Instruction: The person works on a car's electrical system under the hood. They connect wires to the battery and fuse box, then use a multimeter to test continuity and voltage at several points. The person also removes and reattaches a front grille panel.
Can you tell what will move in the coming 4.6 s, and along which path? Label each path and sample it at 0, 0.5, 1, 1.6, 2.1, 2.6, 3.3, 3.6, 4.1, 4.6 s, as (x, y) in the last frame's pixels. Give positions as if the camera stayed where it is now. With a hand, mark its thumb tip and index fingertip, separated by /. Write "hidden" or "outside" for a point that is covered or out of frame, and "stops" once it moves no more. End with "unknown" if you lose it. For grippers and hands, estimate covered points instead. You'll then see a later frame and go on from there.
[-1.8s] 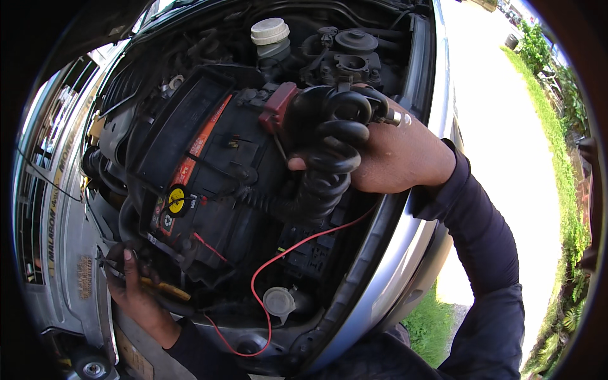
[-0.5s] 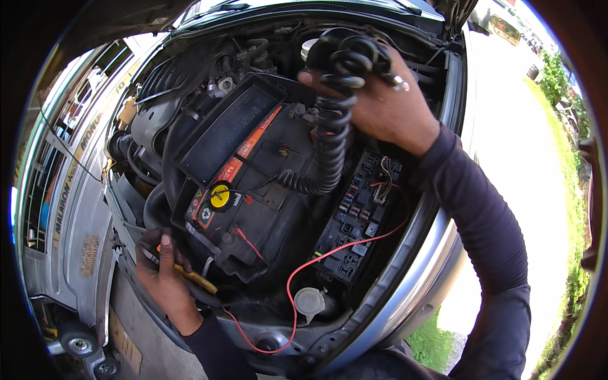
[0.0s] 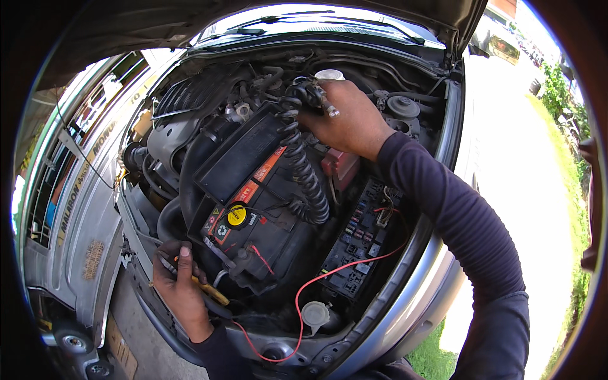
black test light probe with coiled cord: (304, 95) (312, 81) (322, 82) (327, 87) (298, 103) (293, 107) (294, 106) (292, 110) (287, 109) (286, 108)
yellow-handled pliers: (195, 281) (169, 246) (162, 309) (157, 296) (154, 284) stops
small metal-based bulb: (332, 110) (340, 96) (353, 96) (353, 100) (317, 122) (291, 135) (282, 136) (284, 134) (275, 133) (273, 131)
left hand: (182, 245)/(181, 247) (191, 229)/(187, 232) (173, 288)/(161, 288) (152, 261)/(146, 273) (134, 260)/(127, 260) (296, 149)/(280, 143) (278, 144)/(272, 136) (279, 147)/(270, 134) (271, 144)/(268, 132) (265, 142)/(260, 131)
right hand: (300, 112)/(309, 96) (306, 101)/(320, 86) (324, 102)/(331, 87) (325, 102)/(331, 91) (300, 120)/(311, 100) (300, 128)/(307, 101) (310, 122)/(309, 88) (313, 120)/(285, 88) (306, 114)/(291, 87) (309, 112)/(305, 93)

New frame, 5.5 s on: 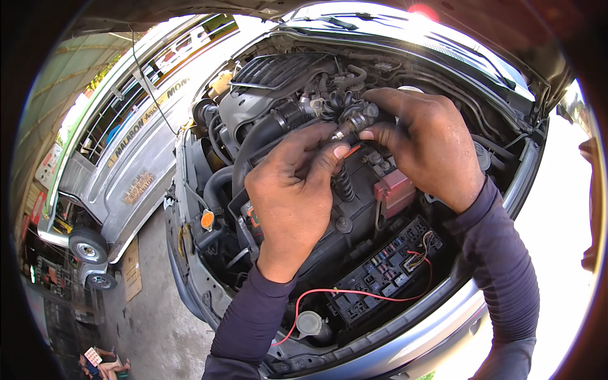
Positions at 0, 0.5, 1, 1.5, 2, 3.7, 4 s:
black test light probe with coiled cord: (359, 116) (360, 117) (377, 112) (385, 107) (387, 106) (425, 86) (395, 152)
small metal-based bulb: (337, 136) (340, 136) (349, 153) (357, 174) (361, 180) (332, 173) (313, 177)
left hand: (337, 146)/(331, 129) (335, 145)/(326, 133) (345, 167)/(334, 147) (357, 189)/(339, 158) (360, 192)/(347, 164) (329, 191)/(321, 173) (299, 189)/(306, 171)
right hand: (375, 129)/(373, 96) (374, 132)/(371, 100) (385, 128)/(382, 92) (395, 124)/(394, 91) (400, 123)/(402, 92) (412, 109)/(410, 78) (386, 146)/(381, 113)

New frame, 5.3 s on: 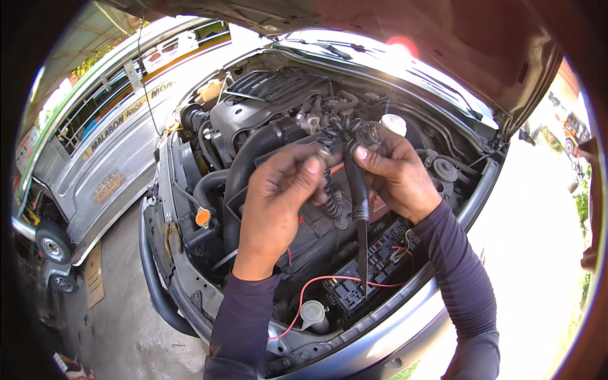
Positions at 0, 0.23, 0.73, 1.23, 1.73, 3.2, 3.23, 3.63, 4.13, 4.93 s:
black test light probe with coiled cord: (355, 176) (356, 189) (329, 186) (328, 161) (310, 185) (321, 174) (321, 174) (322, 176) (323, 177) (337, 179)
small metal-based bulb: (323, 155) (349, 176) (347, 164) (386, 148) (371, 184) (366, 193) (366, 193) (364, 194) (365, 187) (366, 187)
left hand: (306, 154)/(317, 153) (345, 179)/(359, 179) (339, 164)/(352, 173) (339, 169)/(332, 143) (298, 167)/(329, 159) (321, 189)/(322, 165) (319, 189)/(321, 165) (317, 196)/(312, 176) (328, 194)/(317, 166) (331, 188)/(339, 171)
right hand: (351, 147)/(344, 135) (349, 151)/(346, 135) (354, 176)/(347, 155) (390, 148)/(382, 133) (371, 197)/(373, 172) (368, 206)/(382, 187) (366, 207)/(380, 189) (362, 210)/(374, 190) (364, 202)/(372, 187) (363, 200)/(373, 176)

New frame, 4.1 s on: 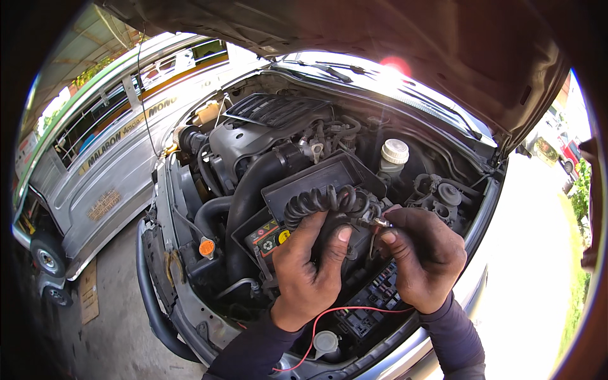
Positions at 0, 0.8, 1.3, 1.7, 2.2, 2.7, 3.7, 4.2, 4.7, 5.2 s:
black test light probe with coiled cord: (340, 213) (353, 215) (345, 215) (341, 211) (392, 176) (393, 140) (389, 148) (387, 147) (387, 147) (434, 195)
small metal-based bulb: (382, 222) (384, 223) (391, 233) (390, 228) (443, 172) (419, 158) (415, 163) (411, 164) (410, 165) (461, 219)
left hand: (345, 230)/(334, 202) (349, 225)/(353, 205) (343, 236)/(331, 200) (330, 232)/(324, 192) (391, 207)/(391, 187) (263, 220)/(269, 209) (270, 248)/(261, 242) (262, 248)/(260, 249) (256, 238)/(252, 236) (231, 227)/(230, 226)
right hand: (381, 236)/(389, 222) (382, 237)/(391, 211) (386, 245)/(390, 219) (376, 240)/(384, 208) (372, 203)/(374, 200) (375, 166)/(383, 166) (374, 168)/(382, 161) (373, 169)/(381, 162) (372, 168)/(379, 161) (395, 223)/(396, 213)

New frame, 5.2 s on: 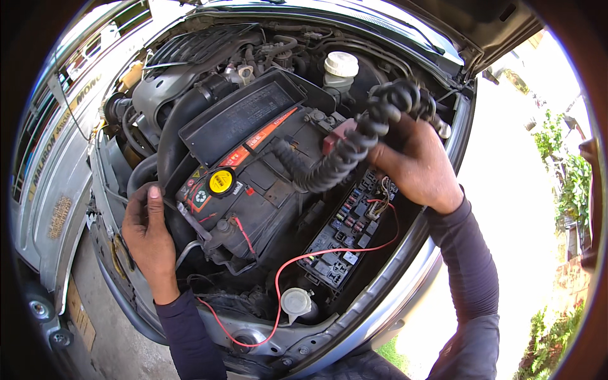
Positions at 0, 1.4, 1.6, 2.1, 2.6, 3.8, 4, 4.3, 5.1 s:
black test light probe with coiled cord: (403, 101) (383, 143) (390, 159) (373, 145) (362, 144) (365, 146) (388, 111) (378, 94) (303, 211)
small metal-based bulb: (443, 130) (416, 163) (423, 168) (407, 162) (396, 160) (398, 162) (421, 140) (424, 118) (339, 258)
left hand: (154, 189)/(156, 187) (143, 191)/(145, 191) (138, 192)/(136, 190) (331, 231)/(346, 206) (322, 234)/(342, 205) (328, 225)/(343, 201) (332, 213)/(346, 190) (333, 205)/(340, 188) (248, 245)/(252, 222)
right hand: (355, 138)/(354, 127) (369, 169)/(363, 155) (368, 176)/(361, 161) (367, 172)/(360, 160) (361, 172)/(359, 159) (361, 169)/(359, 155) (369, 160)/(367, 146) (358, 149)/(355, 146) (336, 204)/(318, 174)

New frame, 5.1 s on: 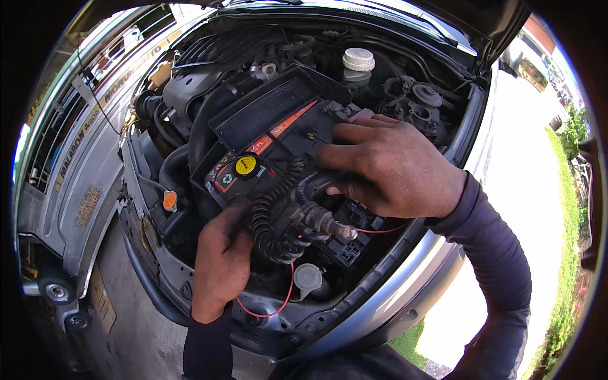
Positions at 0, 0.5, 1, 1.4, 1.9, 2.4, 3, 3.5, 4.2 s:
black test light probe with coiled cord: (315, 188) (318, 192) (314, 208) (312, 217) (341, 207) (317, 222) (317, 223) (320, 218) (254, 210)
small metal-based bulb: (348, 233) (305, 263) (299, 287) (307, 291) (326, 291) (305, 284) (306, 285) (306, 287) (261, 279)
left hand: (264, 217)/(271, 198) (334, 207)/(328, 167) (325, 214)/(316, 199) (328, 218)/(319, 207) (338, 216)/(331, 207) (332, 222)/(331, 209) (329, 225)/(330, 209) (329, 222)/(327, 204) (251, 213)/(258, 194)
right hand: (346, 182)/(328, 155) (337, 197)/(308, 177) (372, 170)/(362, 164) (368, 179)/(358, 179) (369, 181)/(359, 180) (368, 178)/(363, 177) (374, 184)/(366, 176) (370, 188)/(364, 179) (319, 129)/(307, 119)

